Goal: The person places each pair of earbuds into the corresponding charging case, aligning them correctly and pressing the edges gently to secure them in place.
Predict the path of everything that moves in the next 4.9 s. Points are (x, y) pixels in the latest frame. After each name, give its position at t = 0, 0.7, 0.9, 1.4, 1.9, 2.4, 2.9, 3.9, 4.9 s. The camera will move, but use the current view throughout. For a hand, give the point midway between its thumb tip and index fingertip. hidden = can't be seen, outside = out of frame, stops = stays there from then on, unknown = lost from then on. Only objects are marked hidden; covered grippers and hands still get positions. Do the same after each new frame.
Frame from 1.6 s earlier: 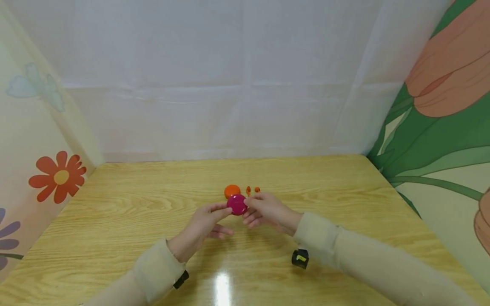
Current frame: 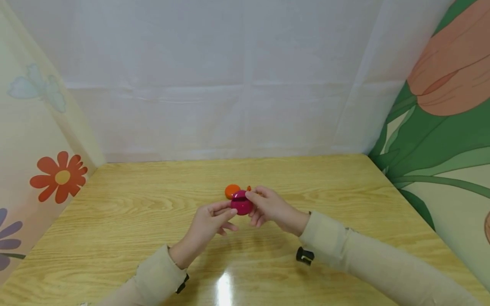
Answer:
magenta earbud: hidden hidden (266, 214) (266, 214) (266, 216) (269, 216) (273, 207) (269, 194) (260, 189)
right hand: (250, 200) (260, 197) (269, 202) (271, 210) (269, 215) (272, 213) (274, 204) (271, 195) (261, 193)

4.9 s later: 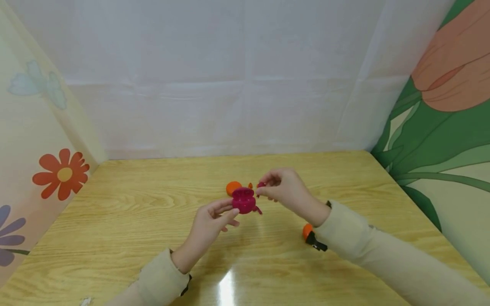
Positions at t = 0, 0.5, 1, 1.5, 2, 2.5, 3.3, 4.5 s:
magenta earbud: (260, 186) (258, 186) (250, 188) (246, 192) (243, 195) (241, 195) hidden hidden
right hand: (262, 190) (257, 191) (250, 193) (246, 197) (242, 201) (241, 201) (244, 203) (248, 194)

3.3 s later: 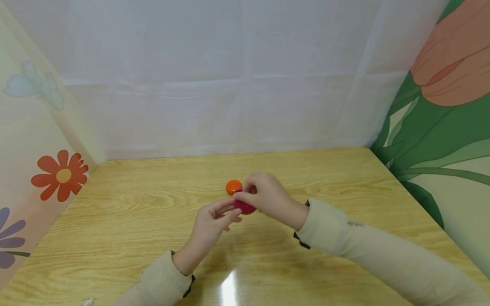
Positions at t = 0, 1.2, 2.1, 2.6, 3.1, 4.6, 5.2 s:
magenta round earbud charging case: (245, 206) (243, 202) (242, 200) (236, 197) stops
magenta earbud: (258, 209) (258, 209) (258, 209) (258, 209) (258, 209) (254, 201) (254, 192)
left hand: (243, 207) (241, 206) (240, 204) (234, 202) stops
right hand: (243, 201) (247, 191) (251, 196) (258, 193) (263, 207) (261, 207) (262, 199)

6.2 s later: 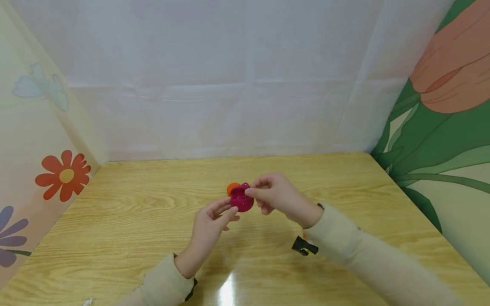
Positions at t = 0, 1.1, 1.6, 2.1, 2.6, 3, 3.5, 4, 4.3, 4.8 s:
magenta earbud: (246, 186) (241, 191) (242, 194) (245, 199) (243, 198) (244, 197) (245, 197) hidden hidden hidden
right hand: (251, 196) (246, 197) (247, 196) (250, 191) (251, 190) (255, 188) (257, 189) (257, 190) (256, 191) (262, 194)

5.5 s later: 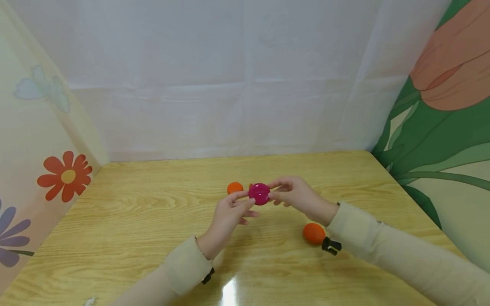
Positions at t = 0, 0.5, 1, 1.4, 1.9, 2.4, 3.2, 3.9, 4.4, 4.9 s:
magenta round earbud charging case: (260, 194) (264, 196) (273, 199) (280, 201) (287, 202) (294, 201) (301, 203) (307, 206) stops
left hand: (258, 197) (263, 199) (271, 202) (278, 204) (286, 205) (293, 204) (301, 206) (308, 210) (309, 212) (298, 208)
right hand: (270, 192) (276, 194) (285, 198) (291, 201) (298, 202) (304, 201) (312, 204) (318, 208) (318, 209) (322, 203)

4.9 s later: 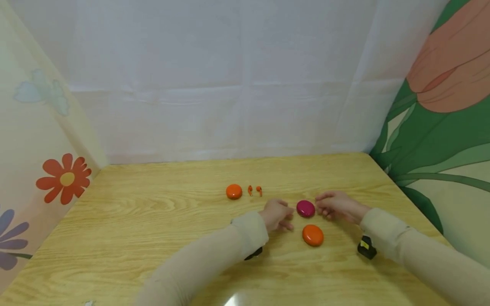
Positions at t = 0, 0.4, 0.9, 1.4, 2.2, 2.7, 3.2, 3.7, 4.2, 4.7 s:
left hand: (296, 210) (280, 207) (259, 203) (243, 200) (227, 196) (225, 195) (226, 193) (229, 192) (231, 194) (233, 197)
right hand: (320, 204) (317, 198) (305, 194) (290, 192) (269, 192) (257, 193) (248, 195) (243, 194) stops

